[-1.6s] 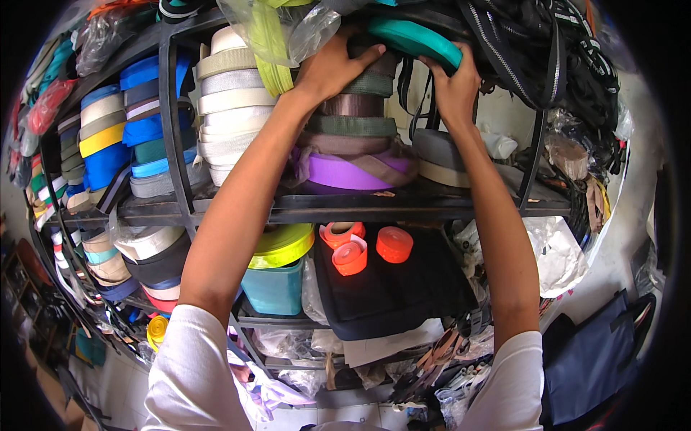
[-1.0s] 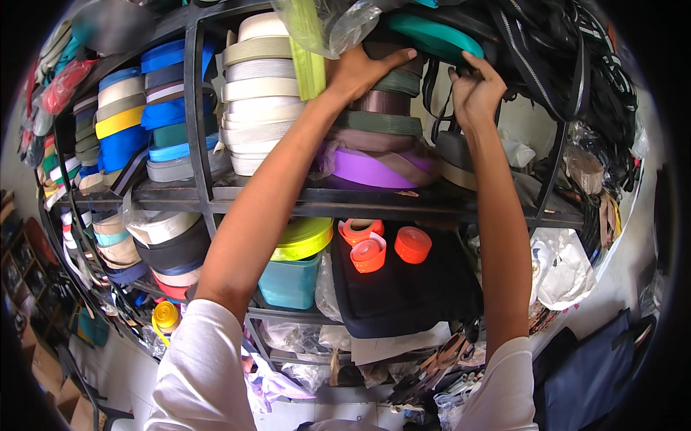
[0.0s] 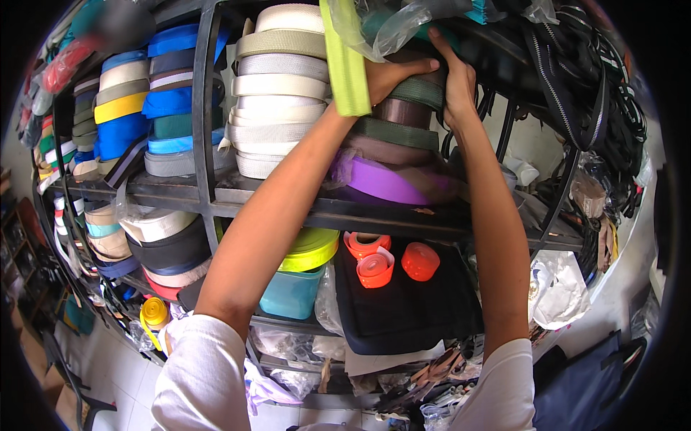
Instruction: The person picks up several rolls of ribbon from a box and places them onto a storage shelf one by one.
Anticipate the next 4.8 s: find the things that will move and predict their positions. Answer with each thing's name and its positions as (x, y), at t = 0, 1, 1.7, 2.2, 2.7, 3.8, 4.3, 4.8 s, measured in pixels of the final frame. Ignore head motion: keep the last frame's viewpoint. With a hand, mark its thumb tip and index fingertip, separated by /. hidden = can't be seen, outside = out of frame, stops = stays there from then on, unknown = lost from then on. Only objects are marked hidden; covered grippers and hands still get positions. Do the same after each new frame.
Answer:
left hand: (445, 70)/(410, 40) (383, 54)/(356, 38) (23, 285)/(33, 269) unknown
right hand: (436, 38)/(431, 38) (453, 54)/(453, 67) (36, 272)/(39, 252) unknown

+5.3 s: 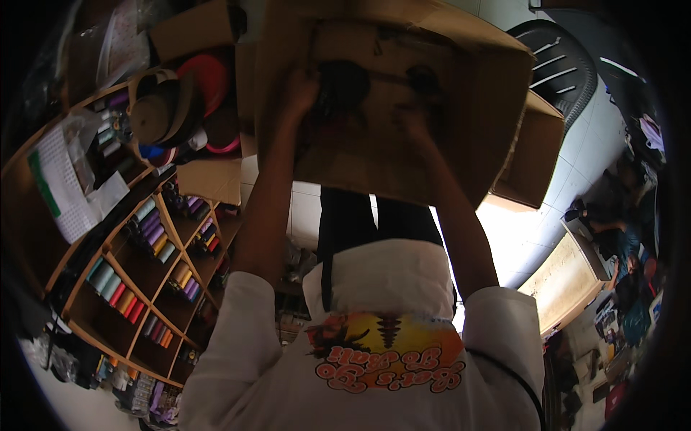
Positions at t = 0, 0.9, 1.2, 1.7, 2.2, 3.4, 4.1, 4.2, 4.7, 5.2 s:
black patterned ribbon roll: (341, 86) (356, 87) (418, 108) (528, 284) (522, 366) (609, 319) hidden hidden hidden hidden
left hand: (315, 73)/(312, 72) (336, 80)/(326, 68) (385, 102)/(371, 75) (529, 311)/(545, 246) (523, 380)/(539, 366) (617, 326)/(621, 314) unknown
right hand: (393, 106)/(393, 102) (369, 87)/(381, 83) (444, 119)/(455, 104) (517, 312)/(527, 289) (510, 379)/(515, 365) (603, 333)/(605, 327) unknown

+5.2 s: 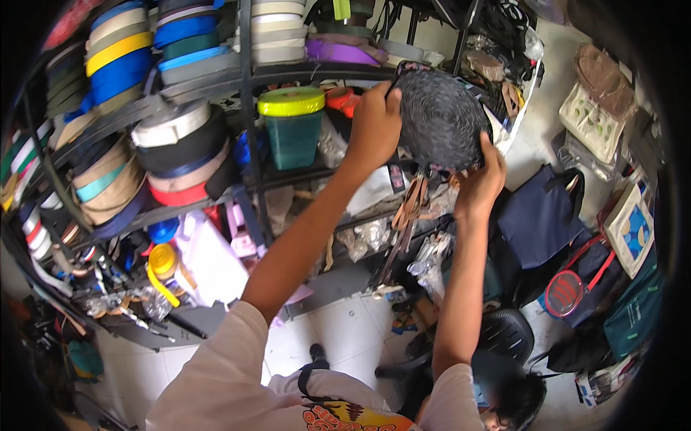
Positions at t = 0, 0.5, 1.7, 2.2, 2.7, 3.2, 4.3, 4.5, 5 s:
black patterned ribbon roll: (441, 119) (426, 41) (402, 44) (393, 44) hidden hidden hidden hidden hidden
left hand: (404, 95)/(399, 98) (408, 25)/(399, 26) (391, 31)/(377, 34) (385, 42)/(381, 40) (354, 153)/(344, 151) outside unknown
right hand: (479, 137)/(486, 140) (440, 37)/(440, 44) (417, 39)/(416, 43) (414, 32)/(411, 34) (398, 92)/(391, 87) (158, 426)/(151, 424) unknown

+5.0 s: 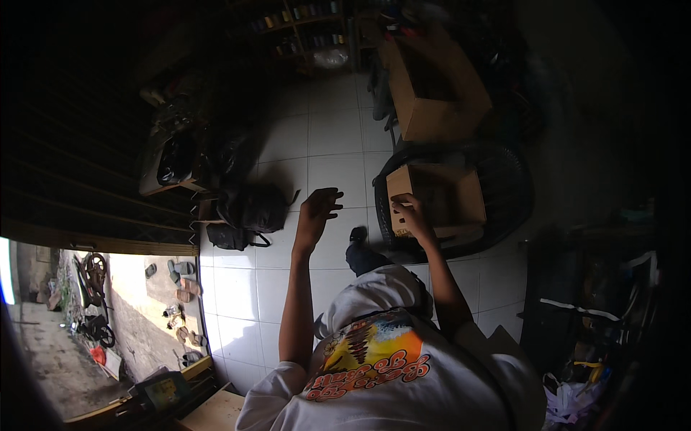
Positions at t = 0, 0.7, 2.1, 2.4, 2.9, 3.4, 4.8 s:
pink ribbon roll: hidden hidden (419, 73) (419, 73) (419, 73) (416, 73) (431, 64)
small dark ribbon roll: hidden hidden (403, 92) (403, 92) (404, 89) (421, 87) (426, 89)
left hand: (333, 199)/(337, 191) (279, 129)/(283, 129) (405, 88)/(412, 93) (403, 90)/(415, 93) (398, 92)/(409, 90) (428, 92)/(434, 88) (419, 83)/(430, 91)
right hand: (393, 205)/(393, 204) (344, 118)/(347, 121) (401, 95)/(405, 100) (398, 93)/(409, 100) (410, 117)/(424, 121) (407, 97)/(415, 100) (416, 88)/(423, 94)

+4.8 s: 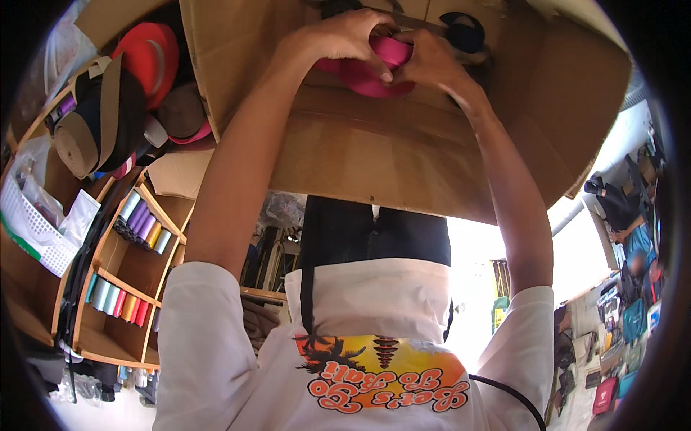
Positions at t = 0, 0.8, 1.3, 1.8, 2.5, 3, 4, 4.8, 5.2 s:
pink ribbon roll: (378, 62) hidden hidden hidden outside (521, 407) (606, 358) hidden hidden

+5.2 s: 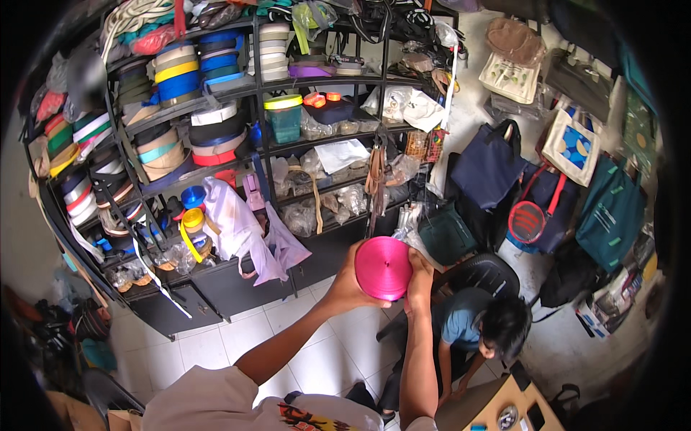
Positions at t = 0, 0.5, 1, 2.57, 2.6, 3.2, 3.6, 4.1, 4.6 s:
pink ribbon roll: (384, 267) (361, 148) (366, 62) (350, 51) stops
left hand: (389, 305)/(372, 239) (372, 168)/(345, 138) (371, 74)/(358, 56) (350, 57)/(335, 56) (351, 56)/(335, 56) (353, 60)/(338, 55) (322, 53)/(296, 50) (322, 46)/(286, 46) (320, 48)/(287, 48)
right hand: (412, 249)/(401, 246) (361, 163)/(378, 137) (369, 67)/(377, 58) (355, 52)/(356, 46) stops

